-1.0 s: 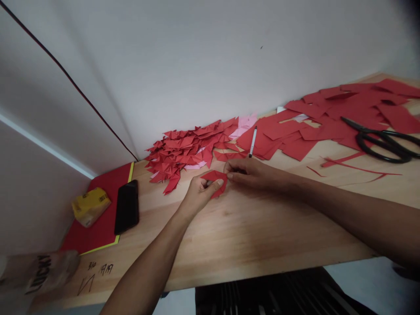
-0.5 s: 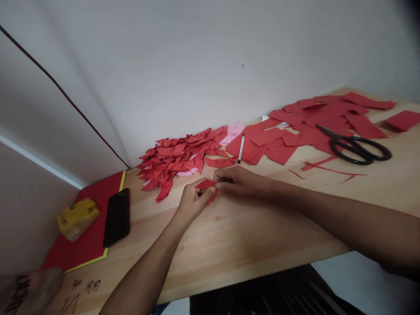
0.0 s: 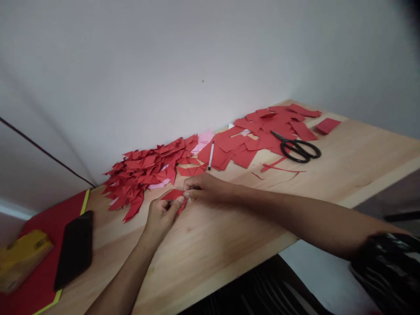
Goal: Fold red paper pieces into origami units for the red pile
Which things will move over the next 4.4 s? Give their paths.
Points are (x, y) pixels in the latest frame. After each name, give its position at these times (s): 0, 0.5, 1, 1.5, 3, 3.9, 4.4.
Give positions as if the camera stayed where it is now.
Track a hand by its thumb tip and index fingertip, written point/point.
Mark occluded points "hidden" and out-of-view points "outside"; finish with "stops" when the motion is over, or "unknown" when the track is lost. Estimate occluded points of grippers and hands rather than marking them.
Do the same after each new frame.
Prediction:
left hand: (184, 199)/(171, 218) (180, 197)/(173, 216) (180, 196)/(174, 213) (181, 193)/(182, 198) (176, 195)/(177, 204) (176, 195)/(171, 209) (174, 193)/(172, 208)

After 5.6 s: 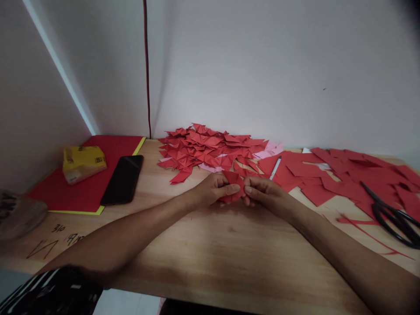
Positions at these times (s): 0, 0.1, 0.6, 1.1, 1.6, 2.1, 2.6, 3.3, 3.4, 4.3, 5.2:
red folded paper piece: (234, 186) (233, 184) (230, 184) (242, 173) (241, 177) (238, 179) (240, 186) (237, 186) (237, 186) (238, 187) (238, 191)
left hand: (246, 188)/(240, 201) (245, 186)/(238, 198) (246, 186)/(232, 198) (242, 184)/(235, 179) (237, 183)/(230, 186) (235, 185)/(235, 183) (237, 187)/(237, 183) (234, 184)/(233, 179) (233, 185)/(234, 180) (234, 187)/(238, 185) (233, 186)/(237, 192)
right hand: (244, 188)/(247, 197) (242, 188)/(246, 197) (239, 189)/(245, 200) (238, 187)/(237, 192) (247, 177)/(245, 168) (243, 182)/(244, 184) (241, 187)/(241, 184) (244, 185)/(241, 184) (244, 184)/(242, 184) (241, 184)/(245, 190) (242, 186)/(242, 191)

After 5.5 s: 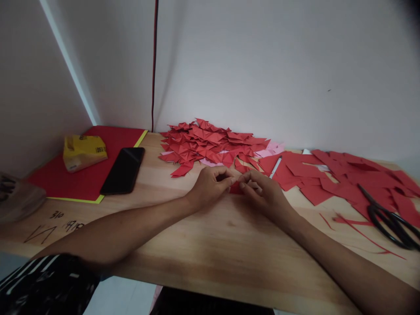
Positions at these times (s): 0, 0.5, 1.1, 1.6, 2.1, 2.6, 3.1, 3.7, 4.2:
red folded paper piece: (236, 186) (242, 174) (241, 174) (242, 174) (241, 173) (239, 177) (239, 177) (241, 176) (240, 173)
right hand: (242, 184)/(242, 187) (249, 177)/(247, 177) (252, 179)/(249, 180) (246, 180)/(244, 176) (245, 180)/(244, 179) (244, 181)/(238, 179) (242, 181)/(236, 178) (242, 178)/(245, 188) (241, 179)/(241, 187)

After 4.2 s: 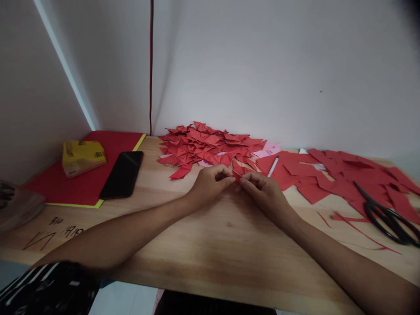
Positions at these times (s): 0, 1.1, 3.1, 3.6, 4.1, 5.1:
red folded paper piece: (238, 174) (235, 178) (236, 174) (238, 173) (237, 174) (233, 181)
left hand: (235, 179)/(233, 182) (236, 180)/(226, 176) unknown
right hand: (239, 179)/(239, 188) (238, 182)/(240, 190) (242, 180)/(247, 190) (242, 180)/(247, 190) (242, 181)/(248, 190) (241, 182)/(244, 191)

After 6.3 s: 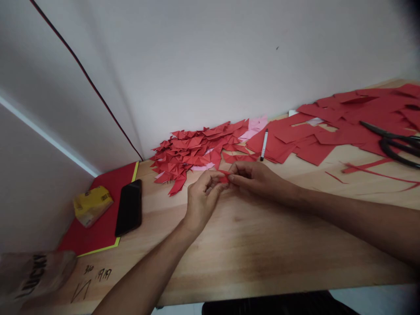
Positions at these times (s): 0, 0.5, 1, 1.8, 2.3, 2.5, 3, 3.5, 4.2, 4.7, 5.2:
left hand: (227, 183)/(226, 178) (224, 185)/(227, 188) (223, 181)/(218, 178) (228, 182)/(227, 188) (224, 181)/(223, 189) (226, 182)/(224, 190) (229, 184)/(229, 191) (230, 184)/(227, 190) (228, 185)/(227, 191) (229, 185)/(226, 192) (225, 186)/(225, 198)

